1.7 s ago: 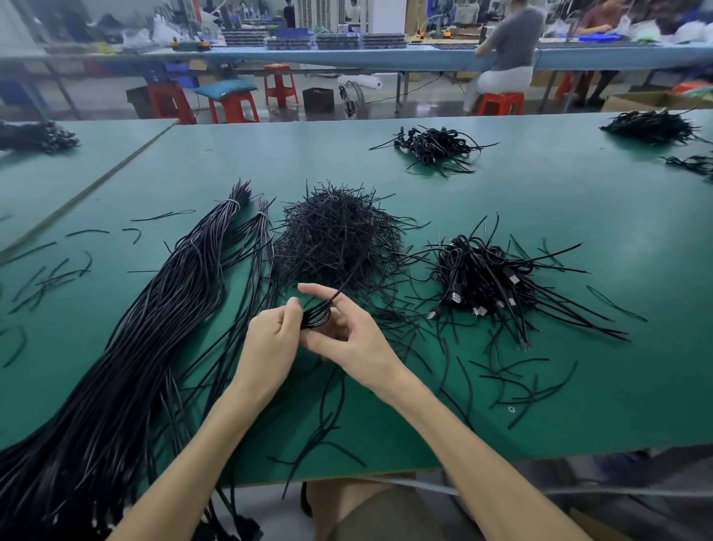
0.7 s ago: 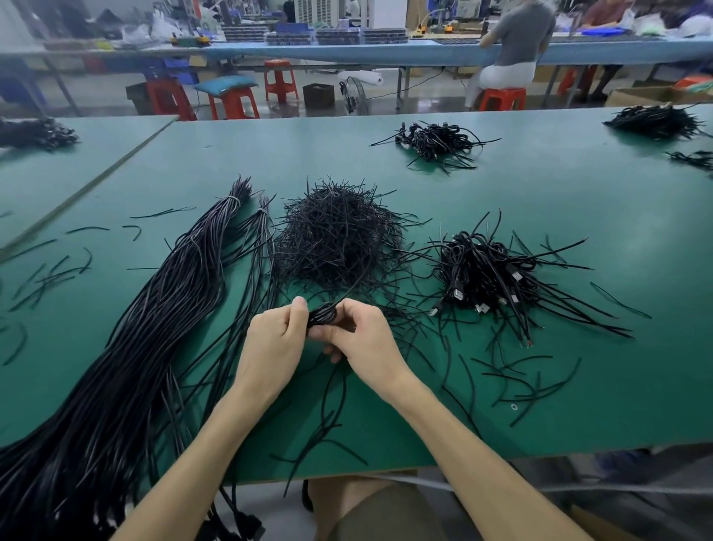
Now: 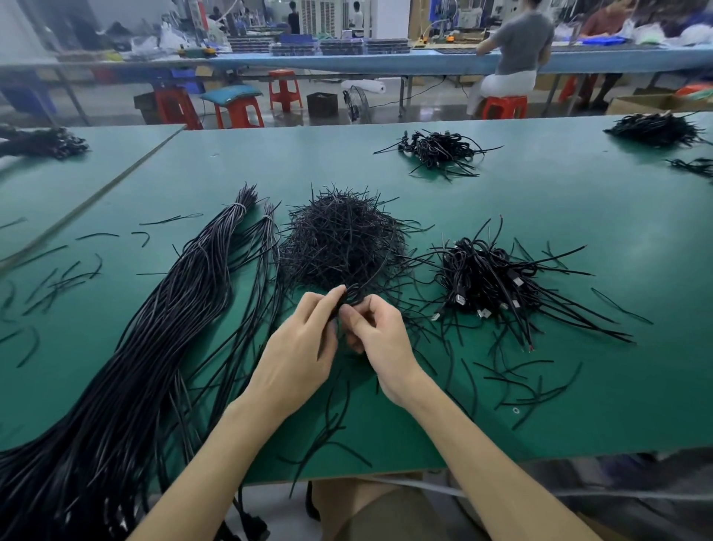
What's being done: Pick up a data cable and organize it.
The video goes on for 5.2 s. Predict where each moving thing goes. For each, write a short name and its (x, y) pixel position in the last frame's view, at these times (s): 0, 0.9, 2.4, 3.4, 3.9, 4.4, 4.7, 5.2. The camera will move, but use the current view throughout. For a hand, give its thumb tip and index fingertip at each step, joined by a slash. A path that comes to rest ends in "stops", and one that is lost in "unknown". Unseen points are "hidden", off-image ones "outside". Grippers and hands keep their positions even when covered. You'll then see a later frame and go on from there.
black USB data cable: (342, 303) (330, 306) (324, 315) (318, 323) (325, 311) (328, 310) (326, 317) (335, 322)
left hand: (336, 324)/(342, 286) (317, 315)/(316, 316) (331, 316)/(315, 311) (322, 304)/(335, 315) (327, 326)/(330, 306) (307, 326)/(330, 332) (334, 309)/(323, 303) (315, 328)/(346, 319)
right hand: (343, 308)/(351, 323) (332, 313)/(339, 326) (333, 320)/(338, 331) (333, 317)/(339, 332) (334, 317)/(335, 330) (339, 318)/(337, 329) (337, 316)/(341, 331) (342, 326)/(340, 331)

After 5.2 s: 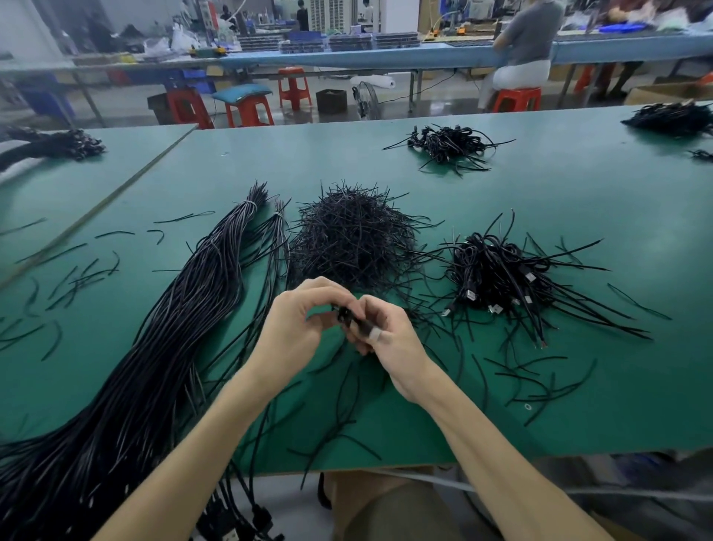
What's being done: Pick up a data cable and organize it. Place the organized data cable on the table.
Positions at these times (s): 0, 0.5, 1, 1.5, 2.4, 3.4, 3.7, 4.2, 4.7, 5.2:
black USB data cable: (346, 318) (349, 307) (340, 306) (345, 316) (482, 241) stops
black USB data cable: hidden hidden hidden hidden hidden (321, 313) (348, 264) (349, 298) (363, 281) (347, 286)
left hand: (327, 324)/(357, 315) (332, 309)/(360, 307) (316, 309)/(340, 287) (331, 320)/(347, 304) (276, 309)/(251, 312) (315, 317)/(310, 339) (287, 294)/(287, 324) (334, 302)/(326, 336) (285, 297)/(289, 321) (233, 268)/(243, 272)
right hand: (353, 322)/(351, 327) (346, 312)/(353, 324) (352, 307)/(393, 217) (384, 322)/(411, 291) (482, 253)/(498, 238) (350, 316)/(331, 317) (428, 263)/(418, 254) (394, 292)/(370, 288) (479, 255)/(461, 252) (466, 279)/(445, 279)

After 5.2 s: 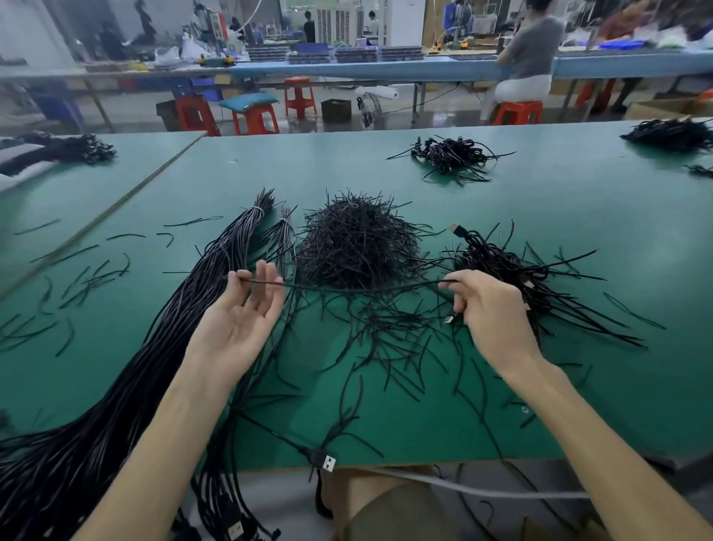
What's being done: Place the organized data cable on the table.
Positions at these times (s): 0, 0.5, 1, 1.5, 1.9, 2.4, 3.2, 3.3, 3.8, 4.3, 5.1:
black USB data cable: (351, 290) (369, 324) (307, 313) (332, 339) (325, 323) (319, 324) (334, 341) (334, 341) (332, 352) (331, 348) (296, 293)
left hand: (242, 271)/(252, 275) (319, 354)/(307, 400) (286, 264)/(323, 255) (334, 314)/(361, 328) (328, 307)/(319, 358) (310, 298)/(345, 287) (334, 319)/(352, 344) (334, 317)/(349, 345) (335, 340)/(327, 345) (334, 326)/(320, 365) (281, 285)/(291, 318)
right hand: (465, 285)/(444, 285) (441, 299)/(441, 326) (328, 363)/(343, 401) (355, 275)/(382, 332) (374, 297)/(405, 344) (337, 334)/(349, 383) (334, 351)/(350, 365) (327, 348)/(342, 362) (327, 364)/(326, 355) (360, 349)/(331, 342) (363, 275)/(370, 277)

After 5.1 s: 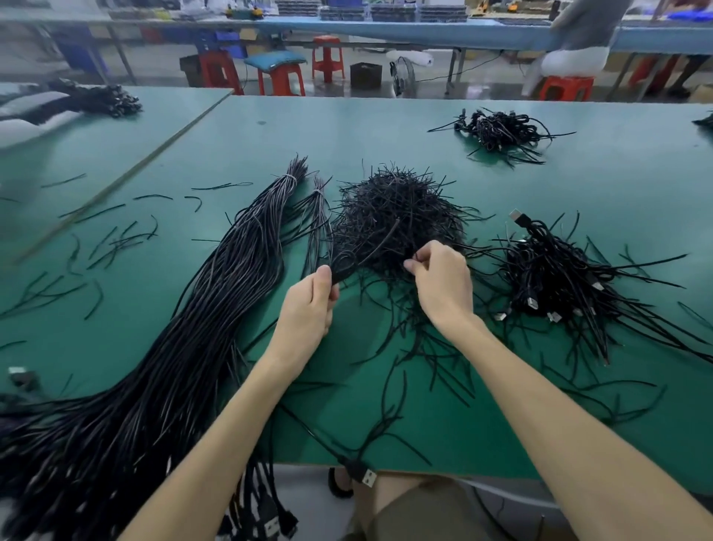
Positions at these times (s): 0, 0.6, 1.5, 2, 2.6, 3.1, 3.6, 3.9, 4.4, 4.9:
black USB data cable: (340, 274) (349, 279) (367, 290) (358, 287) (354, 297) (357, 301) (354, 301) (345, 301) (361, 291) (367, 287)
black twist tie: (407, 271) (363, 306) (357, 306) (351, 306) hidden hidden hidden hidden hidden hidden
left hand: (324, 265)/(332, 301) (339, 278)/(340, 309) (361, 288)/(354, 316) (342, 277)/(341, 314) (337, 280)/(331, 318) (341, 280)/(372, 294) (340, 288)/(327, 320) (334, 291)/(322, 323) (348, 279)/(356, 301) (346, 270)/(368, 267)
right hand: (409, 259)/(416, 262) (358, 305)/(378, 304) (359, 307)/(372, 309) (349, 312)/(369, 297) (343, 327)/(344, 279) (334, 328)/(340, 288) (336, 316)/(354, 318) (344, 314)/(341, 321) (367, 299)/(365, 325) (379, 288)/(367, 306)

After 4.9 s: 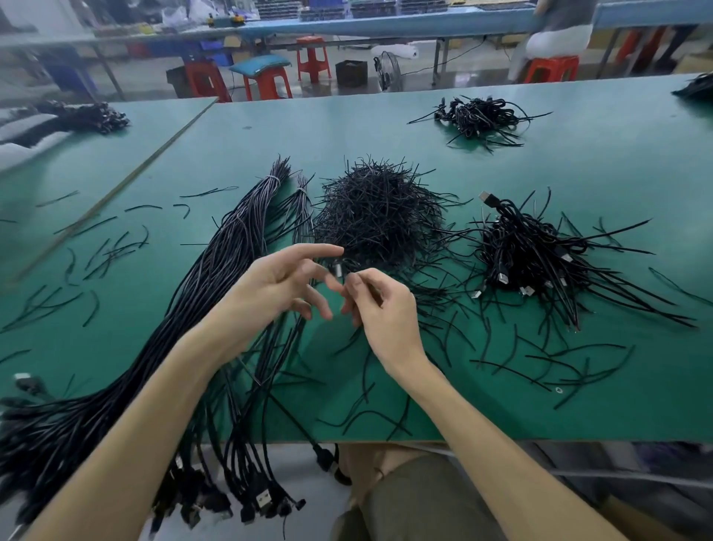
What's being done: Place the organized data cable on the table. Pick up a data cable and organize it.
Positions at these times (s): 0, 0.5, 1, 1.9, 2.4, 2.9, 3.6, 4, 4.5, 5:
black USB data cable: (342, 274) (362, 265) (366, 282) (371, 298) (372, 292) (404, 265) (504, 234) (500, 233) stops
black USB data cable: hidden hidden hidden hidden hidden hidden hidden hidden (364, 295) (329, 294)
left hand: (317, 259)/(339, 254) (363, 260)/(366, 273) (354, 262)/(369, 260) (375, 274)/(359, 315) (378, 271)/(366, 314) (364, 259)/(375, 275) (288, 289)/(274, 299) (306, 283)/(298, 294) (360, 294)/(357, 300) (314, 312)/(314, 344)
right hand: (353, 275)/(343, 292) (369, 278)/(363, 297) (389, 280)/(392, 290) (393, 286)/(396, 300) (384, 294)/(394, 281) (425, 266)/(420, 253) (497, 234)/(500, 230) (485, 244)/(487, 225) (381, 298)/(365, 284) (392, 285)/(394, 251)

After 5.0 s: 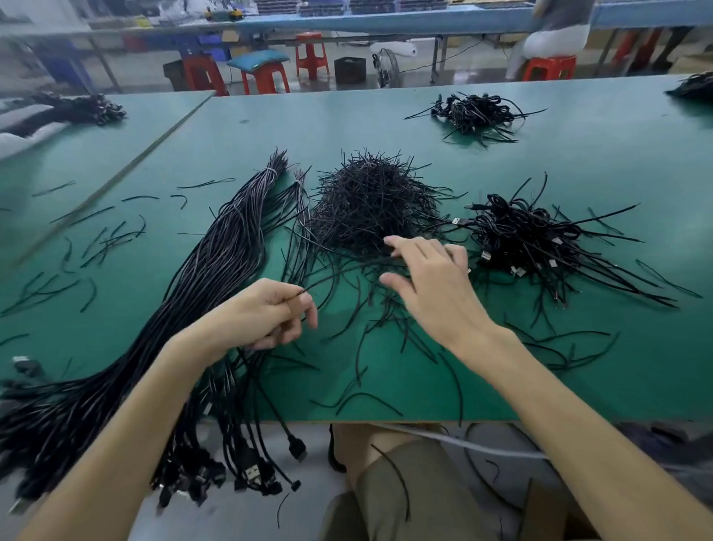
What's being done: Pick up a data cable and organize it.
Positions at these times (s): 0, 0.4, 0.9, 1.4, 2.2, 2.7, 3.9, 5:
black USB data cable: (323, 280) (350, 284) (335, 270) (327, 283) (316, 286) (326, 290) (355, 316) (338, 300)
left hand: (309, 297)/(308, 328) (340, 295)/(332, 316) (282, 239)/(292, 249) (267, 230)/(273, 254) (292, 241)/(321, 240) (332, 284)/(348, 281) (355, 289)/(387, 311) (332, 279)/(359, 289)
right hand: (384, 271)/(388, 239) (383, 280)/(369, 283) (389, 293)/(379, 305) (382, 320)/(388, 323) (347, 296)/(383, 353) (347, 268)/(380, 332) (377, 250)/(387, 315) (331, 318)/(330, 285)

